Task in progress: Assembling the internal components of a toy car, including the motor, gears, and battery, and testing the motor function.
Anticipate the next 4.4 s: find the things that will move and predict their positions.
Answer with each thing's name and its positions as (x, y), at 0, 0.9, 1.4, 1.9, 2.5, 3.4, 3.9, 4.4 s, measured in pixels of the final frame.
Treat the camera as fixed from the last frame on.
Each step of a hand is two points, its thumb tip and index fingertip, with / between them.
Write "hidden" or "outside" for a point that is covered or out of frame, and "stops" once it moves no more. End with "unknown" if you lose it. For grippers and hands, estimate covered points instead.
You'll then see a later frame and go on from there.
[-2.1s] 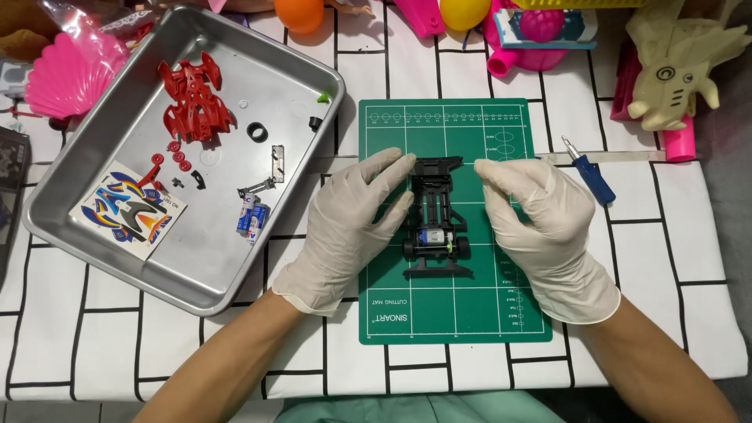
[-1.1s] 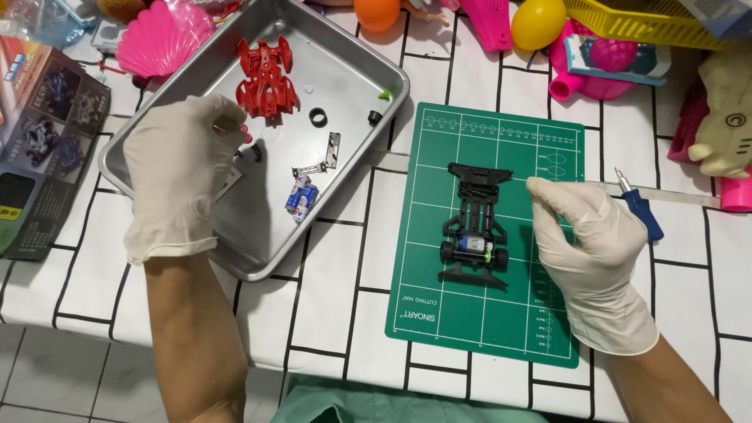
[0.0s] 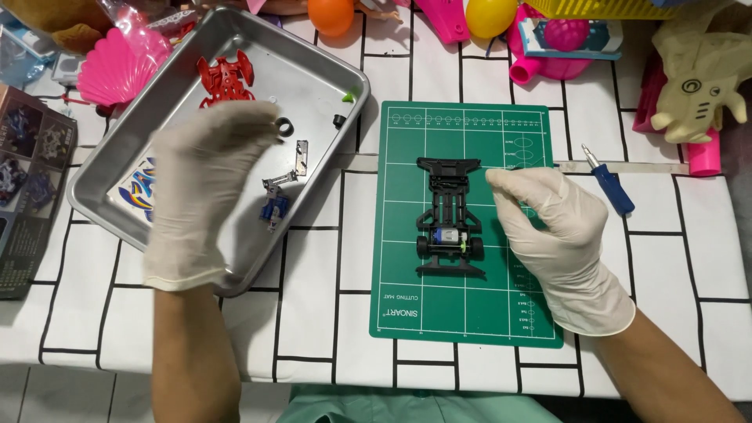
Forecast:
left hand: (285, 139)/(277, 109) (456, 211)/(462, 176) (434, 190)/(440, 173) (432, 199)/(442, 175) (434, 199)/(441, 179) (433, 199)/(438, 180) (438, 200)/(443, 162) (438, 190)/(423, 134)
right hand: (499, 177)/(494, 174) (459, 214)/(476, 190) (468, 187)/(459, 175) (461, 177)/(452, 173) (461, 173)/(445, 160) (459, 182)/(437, 158) (460, 176)/(437, 160) (453, 176)/(435, 175)

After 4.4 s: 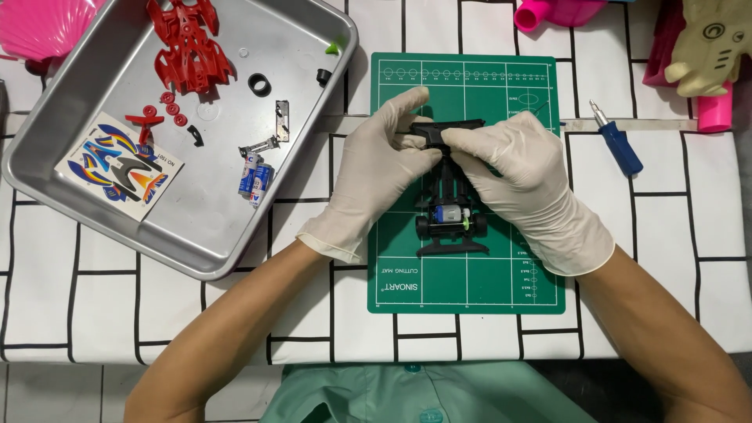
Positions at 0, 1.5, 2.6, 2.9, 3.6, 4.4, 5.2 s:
flat black cover plate: (282, 120) (282, 120) (282, 120) (282, 119) (283, 118) (387, 169) (444, 191)
left hand: (439, 151)/(422, 88) (430, 154)/(434, 112) (430, 139)/(433, 92) (386, 109)/(387, 64) (270, 135)/(288, 131) (390, 157)/(377, 170) (451, 179)/(449, 177)
right hand: (458, 135)/(438, 135) (455, 148)/(445, 132) (531, 120)/(518, 122) (571, 107)/(552, 102) (563, 109)/(544, 106) (491, 170)/(478, 175) (459, 188)/(451, 189)

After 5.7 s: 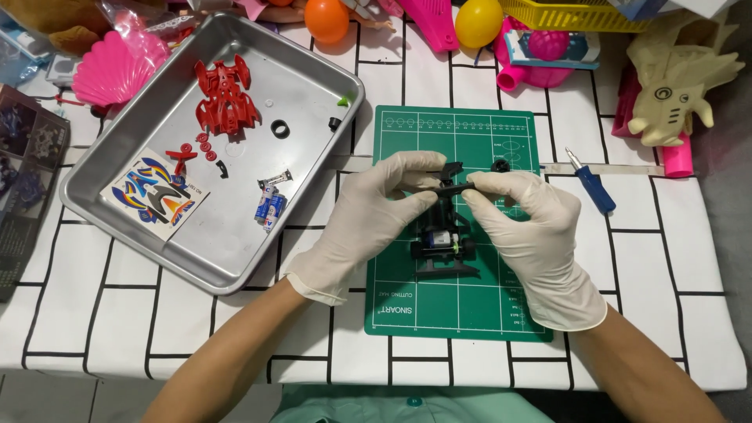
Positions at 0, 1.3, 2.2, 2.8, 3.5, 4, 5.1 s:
flat black cover plate: (452, 189) (438, 188) stops
left hand: (441, 198)/(449, 155) (422, 207)/(429, 164) (410, 207)/(429, 173) (412, 206)/(432, 170) (418, 201)/(431, 175) (417, 201)/(425, 182) (416, 192)/(430, 171)
right hand: (468, 185)/(471, 177) (455, 181)/(447, 178) (451, 182)/(442, 183) (456, 184)/(444, 185) (453, 182)/(443, 187) (454, 182)/(442, 188) (460, 190)/(446, 179)

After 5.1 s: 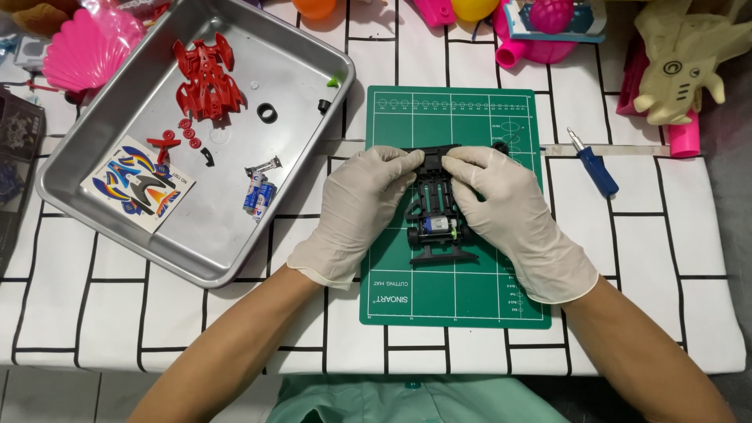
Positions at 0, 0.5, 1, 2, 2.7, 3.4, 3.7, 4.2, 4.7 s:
left hand: (411, 176)/(425, 154) (407, 179)/(424, 157) (408, 181)/(422, 154) (404, 177)/(418, 149) (302, 132)/(299, 124) (212, 171)/(226, 167) (156, 136)/(155, 127) (230, 137)/(247, 104) (302, 110)/(345, 79)
right hand: (456, 174)/(442, 162) (439, 180)/(436, 158) (439, 171)/(430, 159) (466, 164)/(448, 154) (470, 166)/(453, 156) (476, 168)/(465, 153) (497, 150)/(486, 140) (553, 129)/(531, 123) (567, 127)/(549, 106)

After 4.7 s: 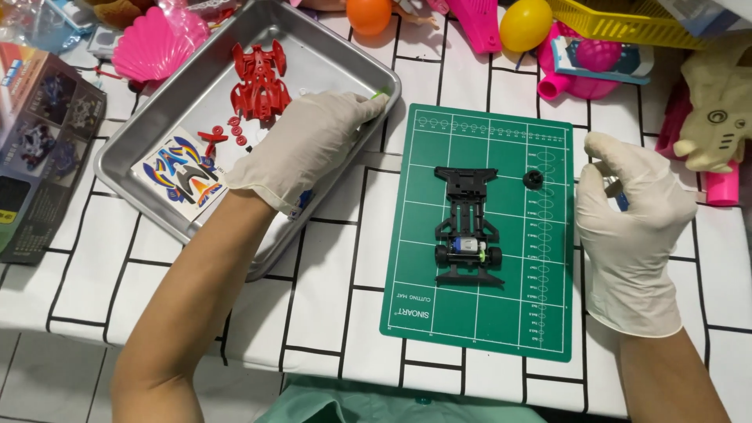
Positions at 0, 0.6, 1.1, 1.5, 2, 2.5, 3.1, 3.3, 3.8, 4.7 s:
small black wheel: (363, 118) (361, 118) (407, 149) (415, 168) (424, 188) hidden hidden hidden hidden (425, 193)
left hand: (345, 119)/(390, 94) (342, 115)/(343, 122) (400, 165)/(428, 137) (436, 171)/(437, 174) (435, 200)/(449, 173) (439, 202)/(457, 175) (443, 198)/(458, 174) (442, 199)/(458, 175) (448, 197)/(463, 173) (455, 194)/(465, 170)
right hand: (607, 163)/(591, 141) (543, 183)/(544, 156) (553, 174)/(541, 161) (537, 186)/(528, 172) (531, 188)/(514, 187) (527, 191)/(512, 188) (525, 191)/(509, 188) (525, 191)/(511, 189) (526, 188)/(511, 186) (533, 194)/(520, 194)

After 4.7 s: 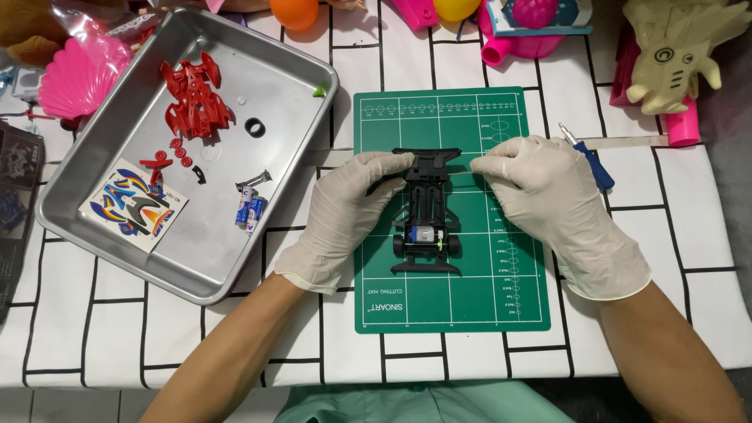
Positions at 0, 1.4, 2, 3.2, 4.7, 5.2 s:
black wheel with metal axle: hidden (481, 172) (471, 171) (463, 168) (458, 171) (457, 170)
left hand: (407, 181)/(410, 156) (405, 182)/(408, 157) (406, 178)/(406, 158) (408, 177)/(381, 168) (407, 176)/(387, 165) (406, 176)/(392, 161)
right hand: (487, 168)/(475, 170) (480, 185)/(464, 159) (469, 189)/(463, 157) (454, 182)/(462, 148) (452, 184)/(456, 153) (450, 186)/(458, 157)

